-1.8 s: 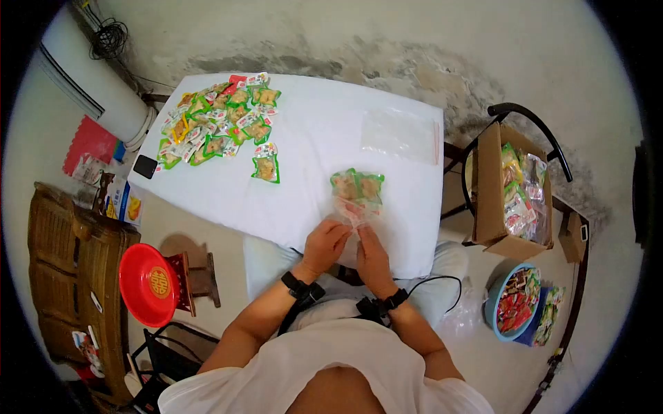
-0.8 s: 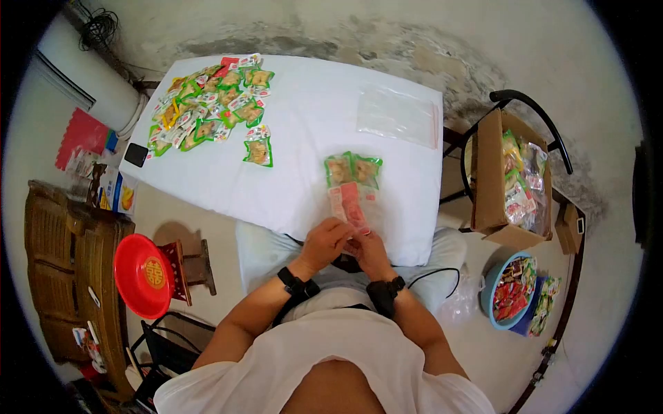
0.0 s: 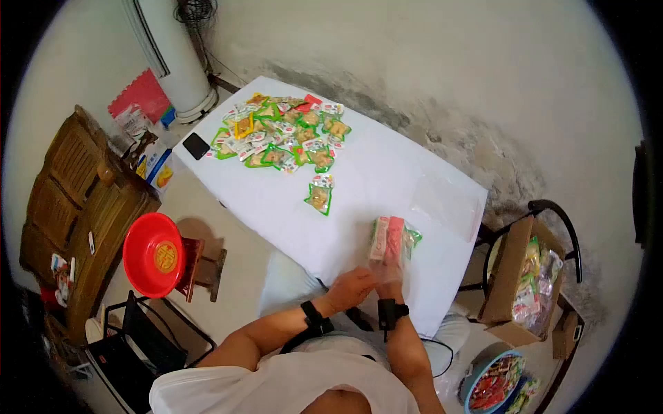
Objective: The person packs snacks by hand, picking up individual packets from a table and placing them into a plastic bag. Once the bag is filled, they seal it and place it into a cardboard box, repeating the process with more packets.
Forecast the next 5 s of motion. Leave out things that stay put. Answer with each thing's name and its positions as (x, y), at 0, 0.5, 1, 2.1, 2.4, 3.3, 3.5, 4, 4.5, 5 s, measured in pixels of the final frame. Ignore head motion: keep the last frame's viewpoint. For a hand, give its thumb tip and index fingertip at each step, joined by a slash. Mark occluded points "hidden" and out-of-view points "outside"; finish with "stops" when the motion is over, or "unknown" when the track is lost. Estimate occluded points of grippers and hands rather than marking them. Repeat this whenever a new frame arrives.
clear zip bag with snacks: (392, 248) (384, 245) (375, 246) (377, 238) (373, 235) (380, 238) (380, 241) (381, 238) (377, 235) (391, 244)
red snack packet: (387, 241) (380, 234) (373, 237) (371, 234) (367, 233) (372, 237) (372, 239) (373, 237) (370, 234) (380, 241)
yellow snack packet: (243, 126) (243, 126) (243, 126) (243, 126) (243, 126) (240, 124) (240, 124) (241, 126) (263, 160) (382, 304)
green snack packet: (280, 158) (280, 158) (280, 158) (280, 158) (291, 168) stops
left hand: (373, 283)/(378, 277) (360, 274)/(363, 269) (326, 247)/(328, 243) (284, 173)/(274, 151) (275, 163)/(268, 152) (254, 138)/(247, 127) (249, 137)/(244, 121) (248, 134)/(248, 128) (258, 168)/(259, 158) (355, 279)/(367, 268)
right hand: (377, 253)/(382, 240) (372, 274)/(376, 258) (369, 282)/(366, 272) (365, 272)/(362, 264) (360, 268)/(358, 261) (366, 275)/(364, 268) (366, 275)/(364, 267) (366, 272)/(363, 265) (368, 263)/(366, 257) (394, 315)/(393, 303)

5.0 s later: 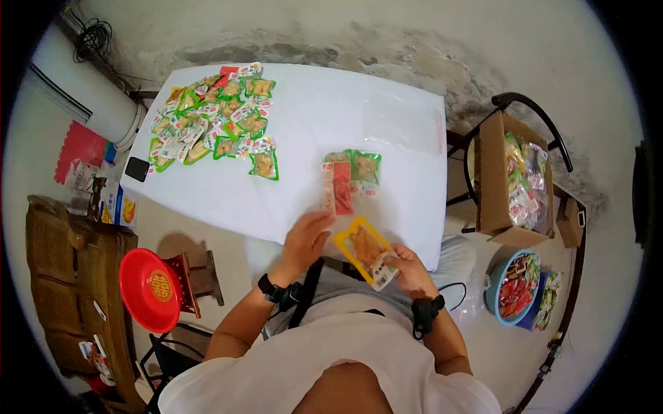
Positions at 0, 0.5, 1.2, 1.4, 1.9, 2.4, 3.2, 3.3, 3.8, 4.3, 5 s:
yellow snack packet: (367, 252) (369, 259) (365, 190) (369, 184) (364, 178) (369, 177) (362, 170) (361, 170) (360, 169) (355, 173) (354, 171)
left hand: (327, 236)/(334, 221) (348, 222)/(350, 217) (348, 225)/(355, 215) (349, 226)/(356, 216) (353, 230)/(364, 221) (353, 227)/(361, 219) (352, 226)/(361, 218) (352, 227)/(362, 217) stops
right hand: (384, 259)/(378, 247) (384, 257)/(377, 253) (361, 214)/(356, 211) (369, 208)/(363, 205) (363, 200)/(356, 198) (366, 199)/(367, 198) (355, 197)/(359, 187) (355, 202)/(365, 190) (355, 197)/(357, 195) (352, 204)/(350, 197) (360, 196)/(356, 182)

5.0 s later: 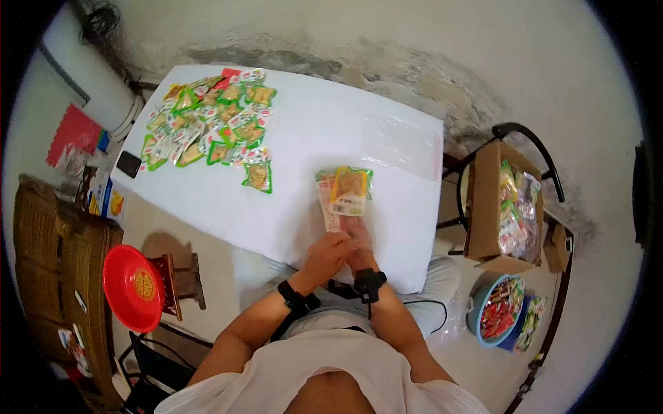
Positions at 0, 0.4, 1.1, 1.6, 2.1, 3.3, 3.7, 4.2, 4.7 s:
red snack packet: (328, 204) (328, 197) (325, 203) (325, 203) (326, 200) (324, 187) hidden hidden hidden
green packet of pale snacks: (192, 153) (192, 153) (193, 152) (192, 173) (258, 211) (344, 219) (334, 198) (334, 211) (332, 211)
green snack packet: (225, 153) (225, 153) (225, 153) (222, 155) (226, 168) stops
left hand: (348, 249)/(356, 240) (343, 250)/(348, 243) (202, 169)/(198, 162) (185, 194)/(183, 181) (222, 229)/(239, 217) (344, 243)/(348, 235) (346, 243)/(352, 237) (338, 264)/(344, 245) (321, 248)/(328, 238)
right hand: (353, 217)/(350, 202) (350, 216)/(347, 210) (350, 258)/(346, 251) (337, 269)/(330, 266) (333, 239)/(338, 210) (347, 243)/(343, 244) (337, 222)/(335, 217) (374, 259)/(387, 244) (372, 242)/(368, 232)

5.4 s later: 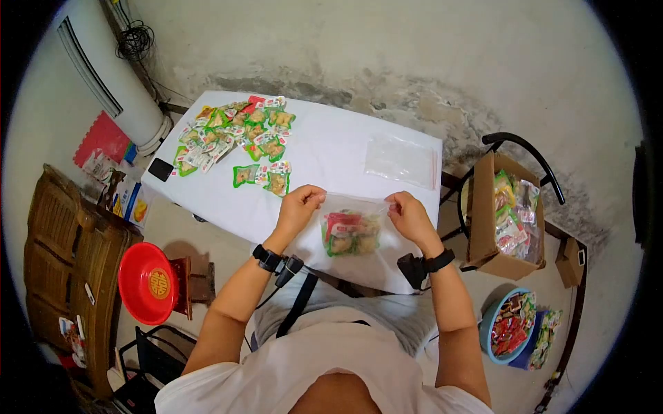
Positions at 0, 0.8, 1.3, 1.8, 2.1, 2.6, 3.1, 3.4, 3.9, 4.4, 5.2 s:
clear zip bag with snacks: (352, 227) (356, 223) (357, 224) (351, 223) (353, 222) (354, 223) (351, 223) (351, 225) (358, 225) (367, 226) (379, 235)
left hand: (323, 194)/(324, 192) (324, 202)/(324, 203) (338, 205)/(339, 201) (337, 206)/(338, 203) (341, 205)/(343, 202) (341, 206)/(341, 204) (336, 205)/(335, 203) (341, 206)/(339, 203) (351, 206)/(350, 203) (357, 205)/(355, 204) (363, 212)/(361, 213)
right hand: (389, 207)/(390, 200) (399, 208)/(400, 209) (399, 209)/(399, 210) (348, 208)/(352, 202) (350, 205)/(355, 206) (356, 207)/(359, 206) (356, 206)/(358, 205) (354, 207)/(358, 205) (368, 206)/(371, 206) (380, 207)/(383, 206) (366, 222)/(370, 211)

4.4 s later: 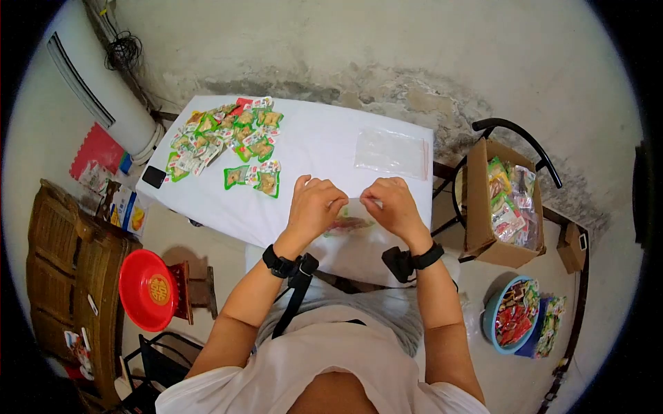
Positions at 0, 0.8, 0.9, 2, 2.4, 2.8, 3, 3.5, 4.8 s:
clear zip bag with snacks: (352, 218) (371, 228) (371, 227) (501, 212) (501, 215) (507, 193) (505, 189) (502, 209) (502, 209)
clear zip bag: (392, 152) (392, 152) (392, 152) (392, 152) (392, 152) (392, 152) (392, 152) (392, 152) (322, 206)
left hand: (343, 198)/(341, 197) (350, 205)/(348, 206) (345, 206)/(343, 207) (347, 224)/(348, 221) (358, 232)/(358, 230) (319, 229)/(318, 225) (292, 217)/(290, 212) (258, 201)/(251, 195) (302, 204)/(306, 197)
right hand: (366, 199)/(369, 198) (354, 215)/(358, 203) (357, 215)/(361, 210) (508, 195)/(508, 196) (492, 197)/(493, 198) (499, 208)/(499, 206) (489, 205)/(489, 201) (380, 196)/(381, 181) (357, 224)/(346, 210)

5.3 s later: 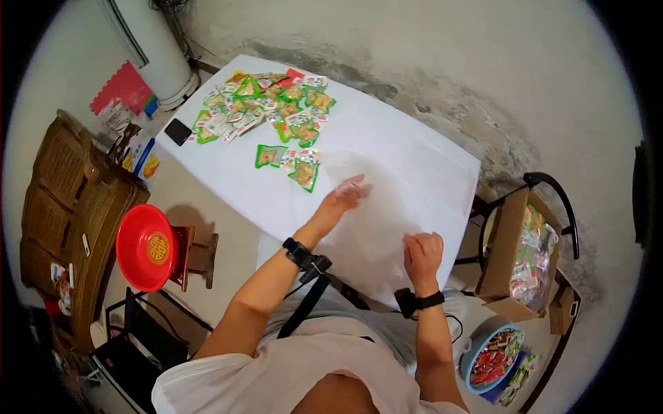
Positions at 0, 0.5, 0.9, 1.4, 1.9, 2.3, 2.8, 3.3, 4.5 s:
green snack packet: (305, 171) (305, 171) (305, 171) (305, 171) (307, 172) (321, 224) (325, 230) (321, 258) (362, 242)
clear zip bag: (381, 207) (383, 203) (385, 204) (382, 202) (374, 195) (375, 197) (376, 200) (370, 202) (375, 212)
left hand: (355, 194)/(360, 176) (357, 229)/(354, 218) (354, 221)/(356, 216) (346, 217)/(351, 216) (294, 185)/(296, 175) (312, 215)/(315, 202) (322, 239)/(313, 223) (313, 260)/(316, 250) (355, 248)/(361, 241)
right hand: (404, 240)/(404, 237) (371, 238)/(376, 237) (363, 236)/(370, 238) (384, 222)/(385, 222) (389, 229)/(391, 227) (388, 232)/(391, 231) (386, 233)/(387, 232) (378, 235)/(379, 233) (371, 245)/(372, 243)

